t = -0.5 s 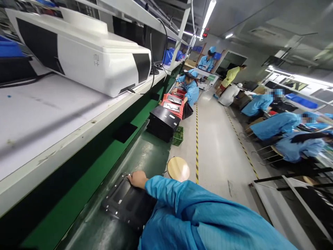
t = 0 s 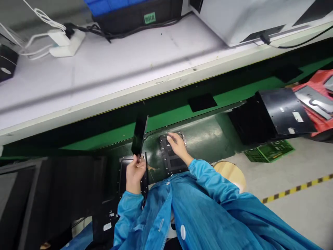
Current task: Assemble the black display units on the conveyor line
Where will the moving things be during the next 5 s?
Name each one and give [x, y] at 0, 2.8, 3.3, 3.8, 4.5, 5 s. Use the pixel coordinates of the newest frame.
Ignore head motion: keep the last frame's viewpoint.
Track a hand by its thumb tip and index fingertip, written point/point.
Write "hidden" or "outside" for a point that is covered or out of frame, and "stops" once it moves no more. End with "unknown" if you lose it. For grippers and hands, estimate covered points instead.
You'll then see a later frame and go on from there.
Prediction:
glossy black display panel: [139, 135] [180, 160] [179, 156] [177, 151] [175, 149] [178, 147]
left hand: [138, 154]/[136, 155] [170, 155]/[166, 153] [167, 152]/[165, 155] [170, 169]/[167, 173] [170, 168]/[167, 170] [164, 139]/[161, 134]
right hand: [168, 138]/[167, 136] [183, 148]/[185, 150] [184, 147]/[186, 149] [188, 166]/[191, 166] [187, 164]/[192, 166] [176, 133]/[176, 128]

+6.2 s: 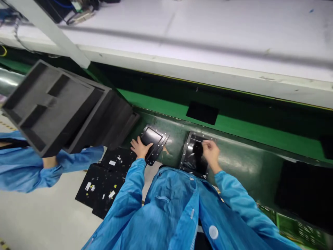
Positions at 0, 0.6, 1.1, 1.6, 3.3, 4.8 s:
black cover plate: [151, 143] [165, 148] [201, 155] [202, 159] [194, 149] [194, 149]
black slotted fixture frame: hidden [151, 145] [151, 145] [151, 145] [146, 149] [163, 144]
left hand: [153, 143]/[140, 137] [160, 162]/[159, 157] [188, 147]/[184, 150] [183, 155]/[181, 150] [144, 145]/[147, 144] [164, 136]/[168, 138]
right hand: [203, 143]/[202, 142] [160, 148]/[163, 150] [209, 149]/[207, 150] unknown

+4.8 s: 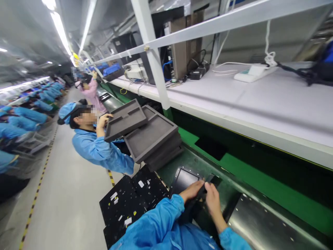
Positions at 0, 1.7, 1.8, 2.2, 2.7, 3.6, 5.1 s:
black slotted fixture frame: [204, 194] [252, 240] [257, 244] [255, 241] stops
glossy black display panel: [211, 147] [219, 144] [231, 153] outside outside [260, 246] [255, 243]
left hand: [207, 185]/[209, 190] [203, 137]/[197, 138] [209, 145]/[203, 143] [269, 244]/outside outside [227, 245]/[220, 232] [224, 249]/[220, 235]
right hand: [207, 183]/[207, 191] outside outside outside outside [268, 247]/[269, 248] outside

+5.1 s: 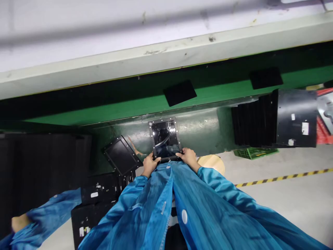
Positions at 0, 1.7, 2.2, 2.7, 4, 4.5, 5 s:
black cover plate: [122, 156] [119, 156] [119, 151] [157, 147] [198, 138] [228, 128] hidden
left hand: [158, 159]/[155, 154] [128, 162]/[114, 172] [139, 170]/[137, 167] [146, 143]/[146, 143] [186, 147]/[184, 141] unknown
right hand: [177, 156]/[181, 156] [154, 141]/[153, 139] [125, 164]/[131, 159] [168, 145]/[169, 143] [202, 134]/[202, 136] [230, 128]/[234, 124] [156, 147]/[157, 145]

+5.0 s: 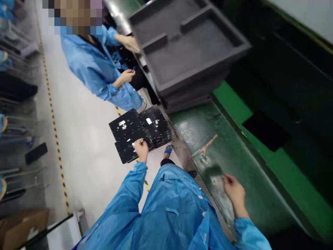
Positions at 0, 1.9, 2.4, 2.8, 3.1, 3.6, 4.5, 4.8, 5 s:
glossy black display panel: [266, 131] [266, 131] [266, 131] [266, 131] [266, 131] [266, 131] [266, 131] [266, 131] [253, 91]
black cover plate: [155, 124] [190, 139] [200, 133] [224, 159] [241, 175] [222, 159] [200, 140] stops
black slotted fixture frame: hidden hidden hidden hidden hidden [229, 165] [234, 183] [227, 181] [226, 179]
stack of black fixture plates: [156, 131] [193, 145] [206, 141] [216, 147] stops
left hand: [146, 143]/[144, 141] [174, 149]/[175, 148] [193, 136]/[185, 122] [218, 176]/[216, 154] [230, 187]/[228, 179] [227, 163]/[220, 163] [193, 123]/[192, 121] [232, 105]/[230, 97] [232, 99]/[225, 90]
right hand: [224, 178]/[223, 176] [206, 140]/[207, 138] [207, 140]/[205, 141] [227, 162]/[223, 163] [234, 172]/[232, 172] [230, 160]/[233, 164] [260, 196]/[252, 193] [248, 192]/[245, 193] [248, 195]/[245, 193]

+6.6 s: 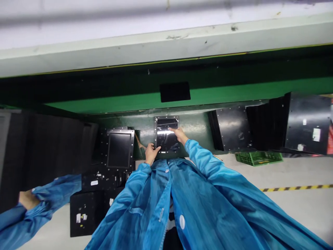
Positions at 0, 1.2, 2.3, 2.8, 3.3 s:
glossy black display panel: [168, 135] [164, 141] [165, 140] [168, 134] [168, 134]
black cover plate: [119, 149] [119, 149] [119, 149] [119, 149] [138, 140]
left hand: [159, 148]/[153, 145] [159, 152]/[154, 154] [159, 121]/[155, 121] [141, 140]/[127, 134] [131, 145]/[128, 140]
right hand: [167, 127]/[171, 129] [176, 153]/[180, 151] [174, 122]/[175, 119] [175, 118]/[176, 118] [155, 139]/[155, 142]

